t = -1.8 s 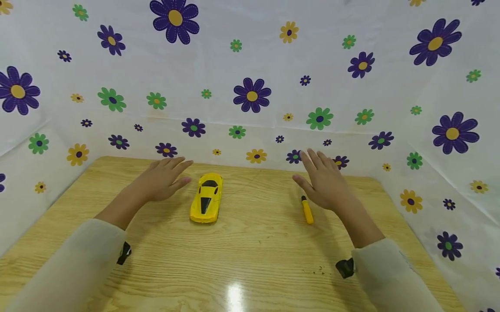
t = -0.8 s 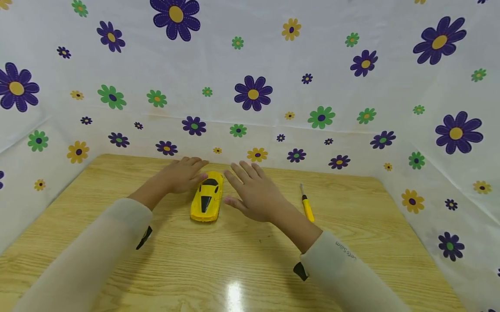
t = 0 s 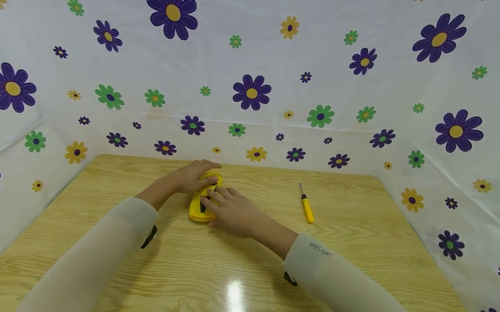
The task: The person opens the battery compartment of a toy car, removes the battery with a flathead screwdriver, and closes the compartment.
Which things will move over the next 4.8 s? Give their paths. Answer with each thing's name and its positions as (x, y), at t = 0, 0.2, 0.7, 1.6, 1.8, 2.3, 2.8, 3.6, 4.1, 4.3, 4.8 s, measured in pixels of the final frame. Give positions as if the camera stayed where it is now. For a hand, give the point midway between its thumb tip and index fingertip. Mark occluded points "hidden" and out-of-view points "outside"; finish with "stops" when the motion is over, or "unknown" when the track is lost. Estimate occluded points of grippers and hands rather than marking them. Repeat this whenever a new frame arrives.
yellow toy car: (205, 196) (206, 196) (205, 198) (205, 200) (206, 200) (200, 202) (197, 205) (194, 211) (193, 205) (195, 202) (196, 200)
left hand: (221, 173) (221, 178) (219, 180) (210, 183) (209, 189) (195, 197) (191, 204) (186, 209) (183, 204) (180, 201) (178, 192)
right hand: (207, 211) (206, 213) (209, 211) (213, 214) (212, 214) (217, 208) (217, 211) (214, 218) (218, 207) (220, 203) (223, 196)

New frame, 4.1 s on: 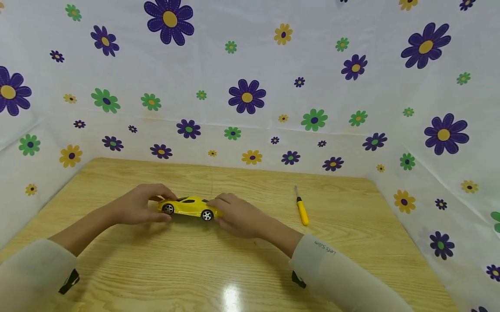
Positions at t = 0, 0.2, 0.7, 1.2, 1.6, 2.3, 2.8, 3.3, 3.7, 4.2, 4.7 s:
yellow toy car: (189, 208) (191, 205) (192, 203) (193, 204) (191, 203) (192, 194) stops
black battery cover: hidden hidden (191, 207) (192, 207) (191, 204) (192, 194) (194, 190) stops
left hand: (179, 207) (176, 204) (174, 195) (174, 195) (173, 190) (174, 187) (175, 187) (175, 184) (176, 183) (170, 180) (178, 191)
right hand: (214, 210) (216, 206) (218, 199) (218, 201) (217, 195) (219, 185) (220, 182) (221, 183) (222, 183) (222, 186) (222, 192)

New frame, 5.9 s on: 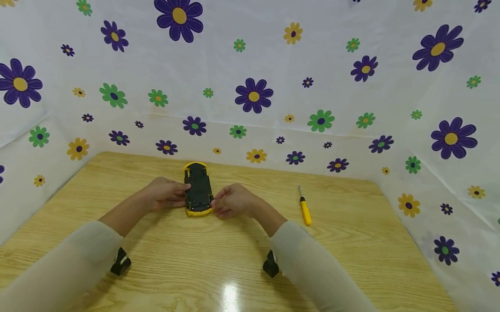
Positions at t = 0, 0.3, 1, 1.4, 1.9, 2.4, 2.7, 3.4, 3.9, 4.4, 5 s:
yellow toy car: (198, 189) (198, 189) (198, 189) (198, 190) (203, 192) (212, 197) (220, 200) (235, 208) (244, 216) (247, 220) (247, 219)
black battery cover: (198, 186) (198, 187) (198, 188) (199, 188) (204, 190) (213, 196) (220, 198) (236, 206) (244, 215) stops
left hand: (193, 185) (193, 185) (194, 184) (194, 185) (199, 188) (208, 192) (216, 195) (231, 202) (238, 210) (241, 215) (241, 214)
right hand: (216, 202) (214, 190) (206, 186) (207, 186) (211, 190) (219, 194) (227, 197) (242, 205) (250, 214) (253, 218) (254, 214)

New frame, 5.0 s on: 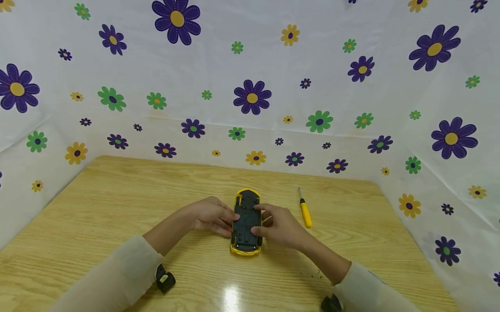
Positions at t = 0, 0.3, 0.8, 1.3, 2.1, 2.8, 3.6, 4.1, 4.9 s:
black battery cover: (247, 219) (247, 219) (247, 220) (247, 219) (246, 219) (246, 219) (246, 218) (247, 218) (251, 207)
right hand: (253, 216) (254, 217) (254, 217) (253, 217) (254, 218) (254, 217) (255, 217) (257, 209) (264, 197)

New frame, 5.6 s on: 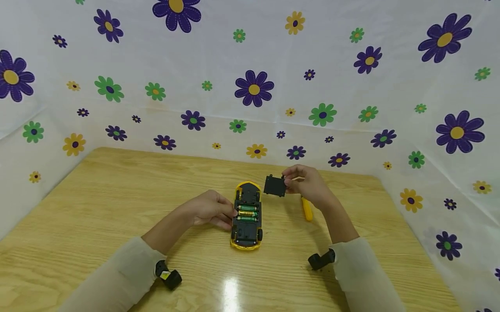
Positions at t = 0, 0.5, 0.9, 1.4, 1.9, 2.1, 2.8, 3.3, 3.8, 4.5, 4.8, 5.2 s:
yellow-handled screwdriver: (306, 207) (306, 207) (306, 207) (306, 207) (306, 207) (306, 207) (306, 207) (305, 205) (309, 202) (302, 187) (296, 188) (288, 190)
right hand: (285, 178) (281, 175) (280, 179) (283, 184) (283, 182) (284, 182) (300, 189) (301, 195) (305, 195) (299, 188) (291, 190) (284, 190)

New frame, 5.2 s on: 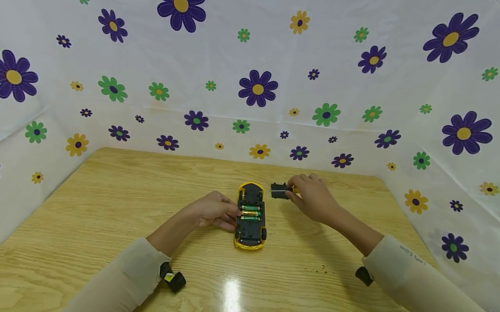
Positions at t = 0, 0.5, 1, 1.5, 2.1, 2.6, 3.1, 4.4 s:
yellow-handled screwdriver: (292, 191) (283, 196) (282, 200) (276, 199) (270, 199) (271, 198) (278, 199) (284, 202)
right hand: (287, 191) (282, 198) (284, 200) (282, 196) (276, 195) (275, 196) (280, 198) (282, 205)

